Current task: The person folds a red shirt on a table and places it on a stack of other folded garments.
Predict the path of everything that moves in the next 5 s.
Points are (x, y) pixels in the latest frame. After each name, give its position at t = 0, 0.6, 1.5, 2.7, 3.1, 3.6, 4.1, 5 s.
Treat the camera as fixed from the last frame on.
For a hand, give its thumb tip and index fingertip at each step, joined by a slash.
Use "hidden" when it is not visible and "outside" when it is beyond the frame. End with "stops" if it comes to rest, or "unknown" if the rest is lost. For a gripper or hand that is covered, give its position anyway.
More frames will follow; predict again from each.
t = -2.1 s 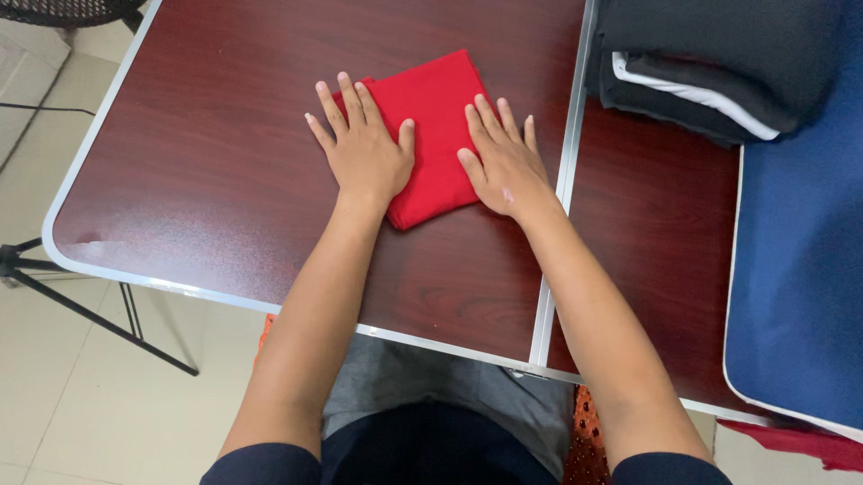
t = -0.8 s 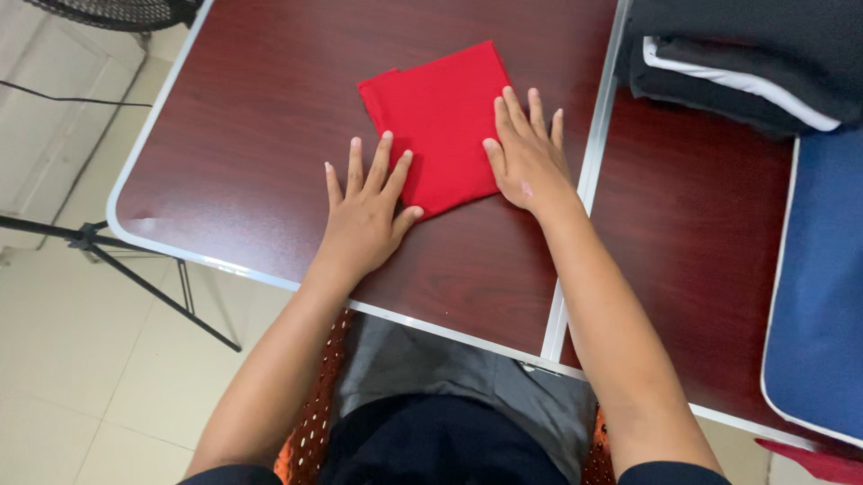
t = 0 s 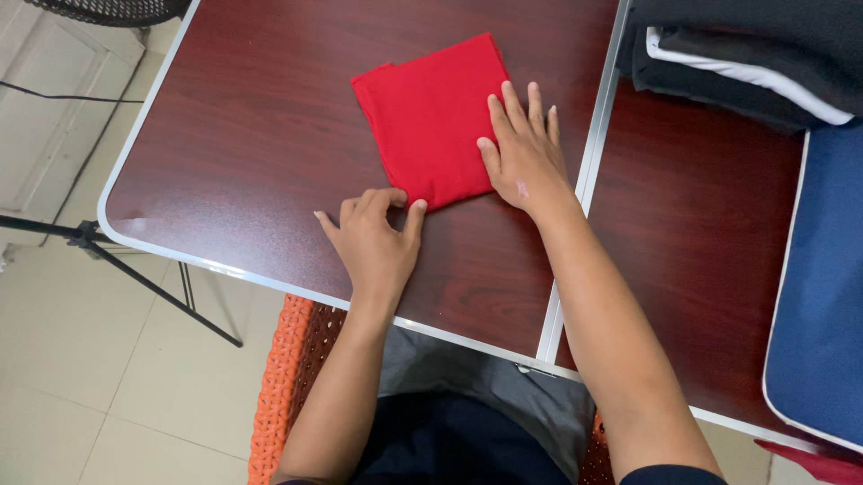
folded red shirt: (441, 121) (441, 121) (449, 122) (488, 132) (482, 141) (466, 135) (457, 135) (455, 131)
left hand: (421, 204)/(404, 205) (420, 200)/(409, 207) (445, 127)/(412, 77) (400, 124)/(390, 127) (390, 124)/(376, 133) (382, 96)/(371, 99) (373, 89)/(348, 74) (385, 105)/(368, 124)
right hand: (481, 142)/(494, 98) (482, 142)/(492, 100) (439, 114)/(440, 63) (470, 106)/(454, 63) (469, 109)/(466, 59) (481, 57)/(483, 51) (492, 56)/(492, 39) (465, 88)/(464, 49)

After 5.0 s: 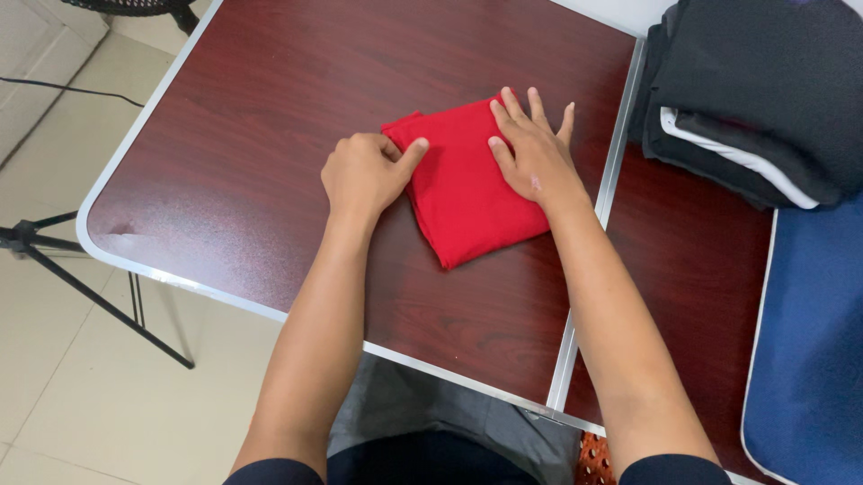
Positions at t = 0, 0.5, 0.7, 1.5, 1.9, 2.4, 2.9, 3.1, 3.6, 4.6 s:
folded red shirt: (475, 176) (472, 177) (469, 180) (469, 180) (469, 180) (469, 180) (469, 180) (469, 180) (469, 180) (755, 111)
left hand: (417, 146)/(394, 161) (410, 138)/(403, 147) (408, 137)/(399, 149) (420, 144)/(403, 155) (410, 132)/(399, 144) (398, 131)/(383, 137) (478, 174)/(445, 124) (477, 176)/(443, 123) (435, 169)/(389, 138) (722, 47)/(710, 4)
right hand: (494, 139)/(496, 102) (496, 142)/(501, 104) (497, 144)/(506, 106) (498, 144)/(509, 104) (498, 145)/(510, 104) (500, 145)/(519, 104) (459, 160)/(479, 113) (474, 155)/(500, 107) (528, 166)/(553, 154) (841, 113)/outside

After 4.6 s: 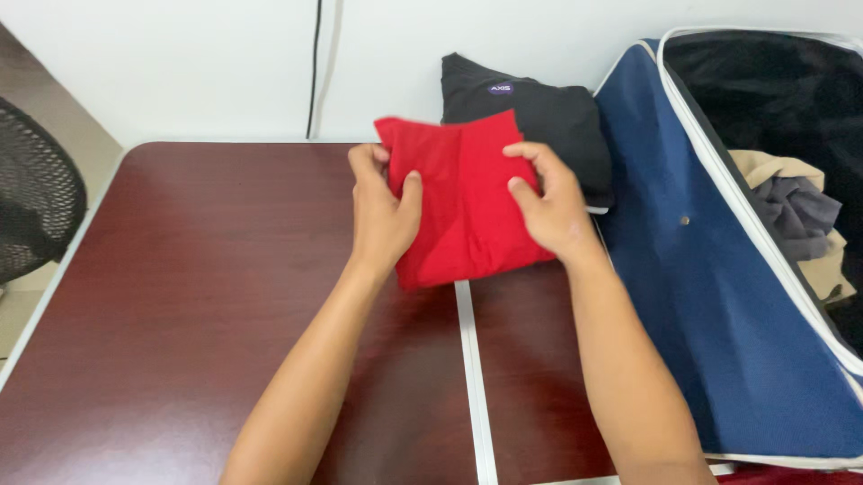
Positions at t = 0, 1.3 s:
folded red shirt: (465, 198) (527, 132)
left hand: (410, 173)/(385, 154) (535, 111)/(525, 80)
right hand: (511, 183)/(504, 154) (553, 105)/(555, 80)

